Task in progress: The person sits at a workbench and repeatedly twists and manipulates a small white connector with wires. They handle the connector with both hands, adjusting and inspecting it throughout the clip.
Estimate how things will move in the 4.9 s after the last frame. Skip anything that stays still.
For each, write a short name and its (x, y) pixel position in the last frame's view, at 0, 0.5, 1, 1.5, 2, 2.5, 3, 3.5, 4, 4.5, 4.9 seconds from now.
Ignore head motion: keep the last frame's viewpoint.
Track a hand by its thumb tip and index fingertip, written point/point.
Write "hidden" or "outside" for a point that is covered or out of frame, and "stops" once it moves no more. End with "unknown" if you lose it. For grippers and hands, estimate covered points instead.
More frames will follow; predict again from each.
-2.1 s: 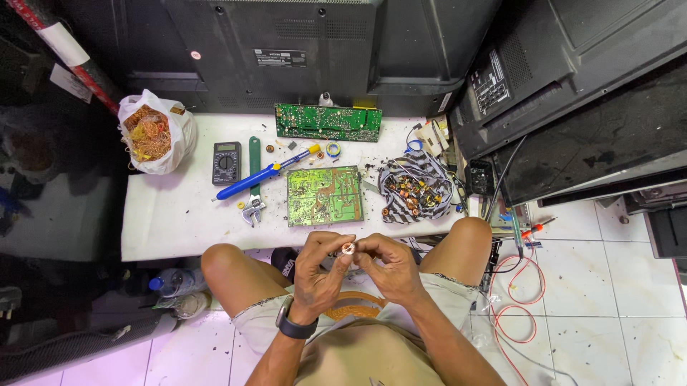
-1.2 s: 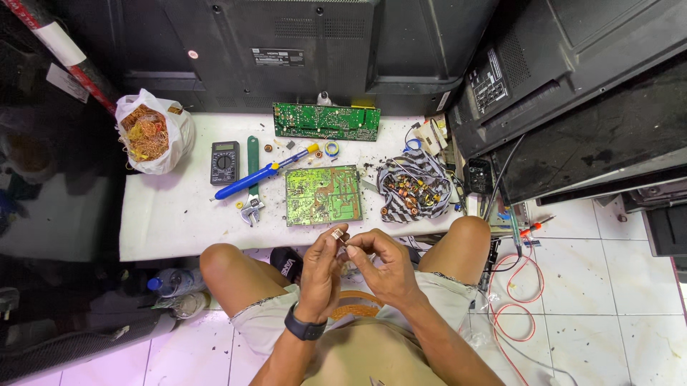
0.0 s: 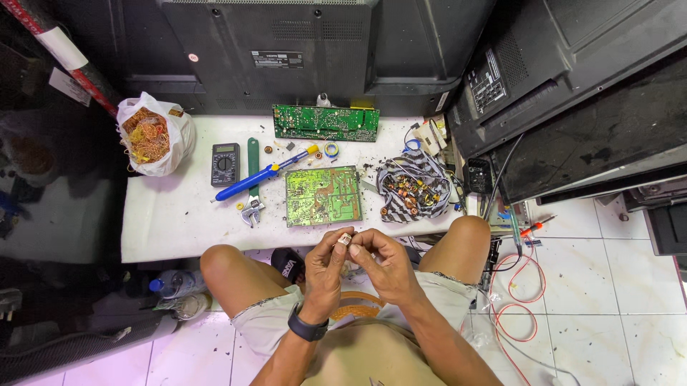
left hand: (344, 243)/(353, 231) (347, 244)/(354, 231) (350, 244)/(349, 228) (352, 254)/(352, 237) (332, 251)/(332, 234) (340, 252)/(341, 237) (341, 248)/(342, 234) (344, 249)/(348, 236) (344, 239)/(346, 222) (346, 248)/(346, 231) (344, 242)/(352, 227)
right hand: (352, 250)/(351, 249) (356, 246)/(357, 248) (356, 241)/(353, 239) (364, 244)/(359, 245) (372, 240)/(369, 239) (354, 245)/(352, 245) (353, 241)/(353, 243) (354, 245)/(357, 247) (358, 241)/(360, 243) (352, 244)/(356, 241) (356, 243)/(357, 248)

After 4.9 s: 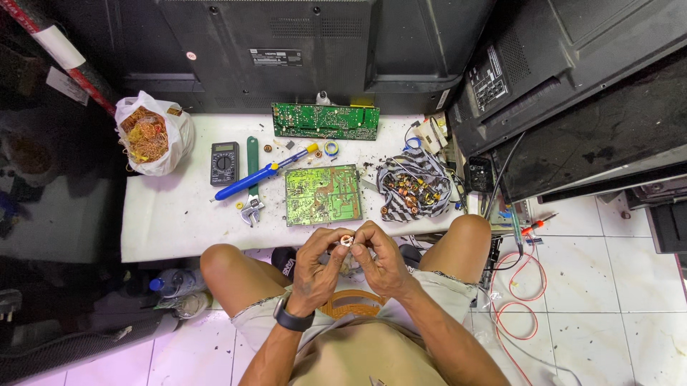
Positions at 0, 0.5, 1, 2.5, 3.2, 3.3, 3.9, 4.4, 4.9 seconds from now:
small white ring connector wound with copper wire: (347, 240) (351, 241) (346, 238) (358, 239) (350, 241) (348, 240) (346, 245) (342, 249) (342, 256)
left hand: (344, 243)/(351, 228) (349, 246)/(350, 227) (342, 247)/(341, 223) (340, 247)/(345, 243) (341, 244)/(343, 242) (340, 245)/(342, 243) (340, 247)/(340, 243) (338, 255)/(328, 232) (340, 261)/(344, 245)
right hand: (356, 243)/(357, 249) (364, 237)/(361, 241) (346, 246)/(349, 231) (358, 246)/(355, 232) (349, 248)/(353, 232) (348, 249)/(352, 231) (343, 250)/(348, 235) (345, 258)/(343, 239) (344, 263)/(351, 259)

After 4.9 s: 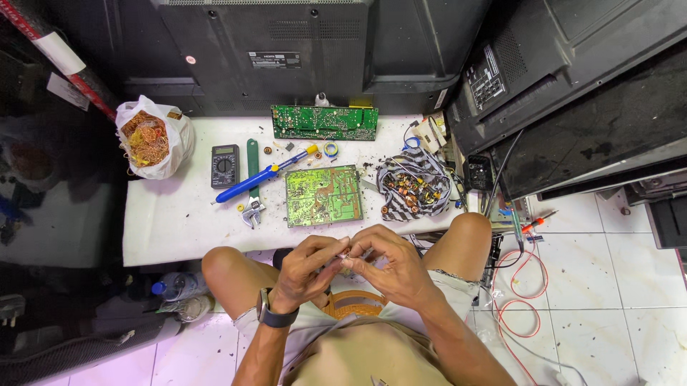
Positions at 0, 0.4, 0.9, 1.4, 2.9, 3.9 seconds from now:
small white ring connector wound with copper wire: (343, 254) (345, 246) (344, 249) (346, 254) (329, 232) (346, 249)
left hand: (341, 259)/(346, 243) (345, 252)/(346, 238) (344, 253)/(343, 239) (346, 258)/(343, 244) (319, 233)/(333, 226) (352, 256)/(351, 238)
right hand: (346, 261)/(352, 257) (354, 250)/(360, 252) (354, 251)/(354, 252) (347, 263)/(365, 266) (352, 260)/(347, 261) (355, 249)/(351, 250)

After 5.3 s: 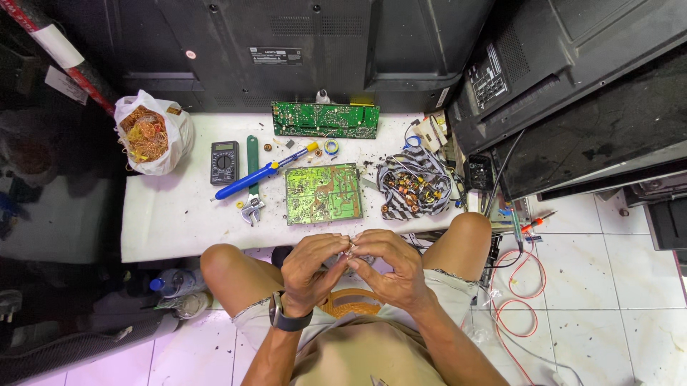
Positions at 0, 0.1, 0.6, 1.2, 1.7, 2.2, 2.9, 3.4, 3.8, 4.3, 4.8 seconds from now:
left hand: (354, 254)/(347, 245) (352, 253)/(349, 246) (354, 255)/(344, 235) (360, 249)/(350, 237) stops
right hand: (350, 261)/(352, 253) (354, 260)/(355, 252) (362, 246)/(360, 245) (367, 241)/(363, 244) (362, 242)/(357, 246) (362, 240)/(356, 240) (360, 242)/(358, 232) (371, 239)/(364, 242) (353, 264)/(362, 250) (366, 245)/(366, 266) (360, 247)/(359, 247)

